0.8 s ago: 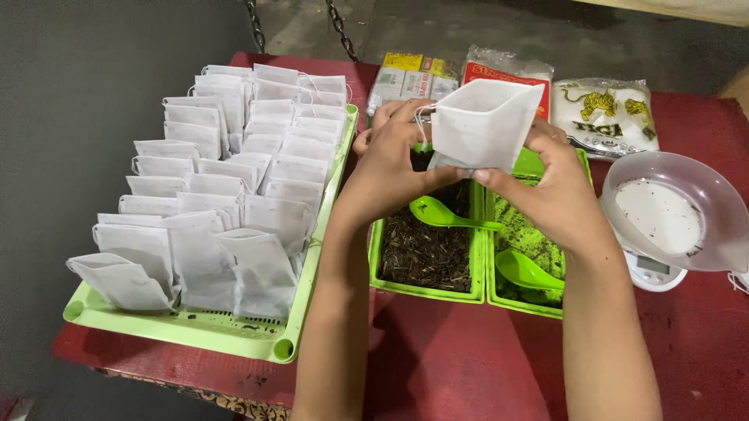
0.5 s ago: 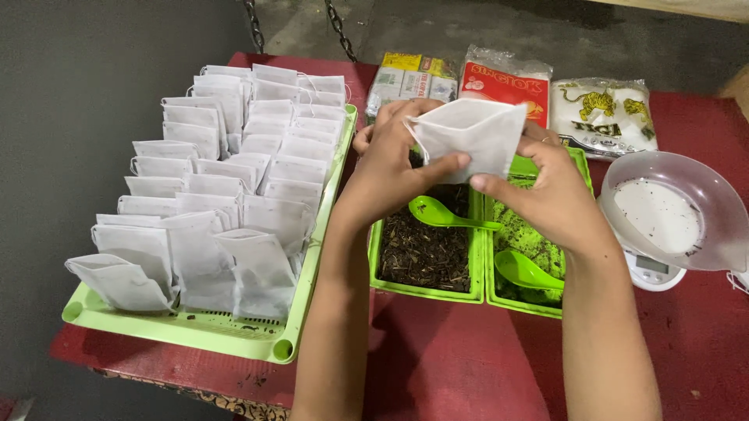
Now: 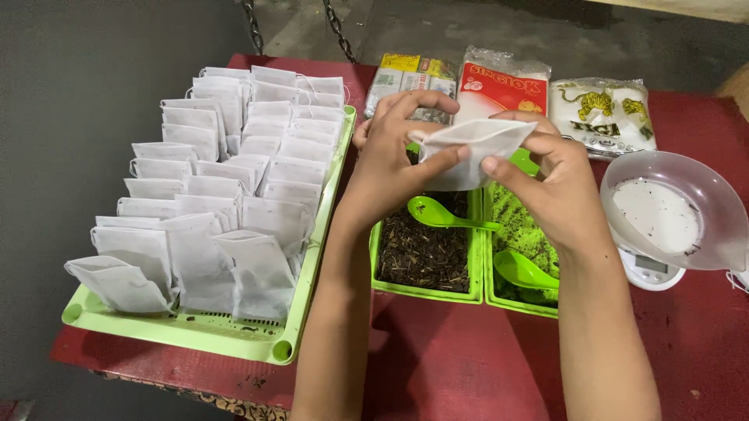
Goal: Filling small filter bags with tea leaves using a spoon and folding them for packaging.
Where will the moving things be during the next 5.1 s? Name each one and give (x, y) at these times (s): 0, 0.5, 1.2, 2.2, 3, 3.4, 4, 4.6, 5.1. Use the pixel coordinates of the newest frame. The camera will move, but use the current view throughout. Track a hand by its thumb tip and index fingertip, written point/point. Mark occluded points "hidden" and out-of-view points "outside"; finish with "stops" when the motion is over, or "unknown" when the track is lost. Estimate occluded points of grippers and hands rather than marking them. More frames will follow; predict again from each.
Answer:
white filter bag with tea leaves: (470, 156) (479, 142) (487, 155) (471, 161) (464, 150) (463, 148) (565, 134) (707, 182) (681, 176)
left hand: (465, 150)/(458, 148) (467, 188)/(450, 166) (471, 205)/(463, 184) (469, 169)/(469, 153) (446, 161)/(416, 171) (441, 160)/(415, 171) (534, 144)/(520, 137) (668, 172)/(664, 167) (642, 165)/(644, 152)
right hand: (485, 160)/(484, 148) (487, 160)/(485, 136) (493, 156)/(493, 115) (481, 159)/(482, 144) (474, 163)/(478, 150) (480, 162)/(488, 154) (589, 151)/(603, 141) (739, 203)/(748, 197) (721, 192)/(732, 175)

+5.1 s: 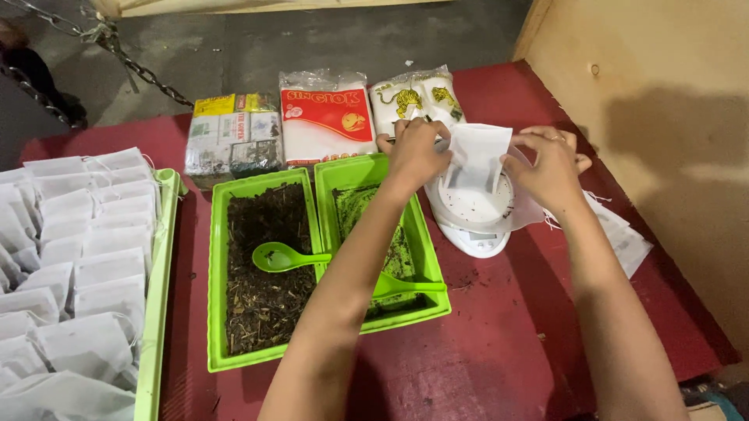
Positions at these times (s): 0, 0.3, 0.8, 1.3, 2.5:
white filter bag with tea leaves: (476, 157) (474, 157) (477, 158) (480, 162) (245, 209)
left hand: (447, 154)/(447, 141) (447, 143)/(441, 128) (453, 141)/(452, 133) (456, 147)/(455, 144) (196, 207)/(193, 200)
right hand: (504, 164)/(507, 147) (519, 152)/(519, 131) (506, 153)/(510, 136) (514, 154)/(518, 149) (282, 195)/(296, 194)

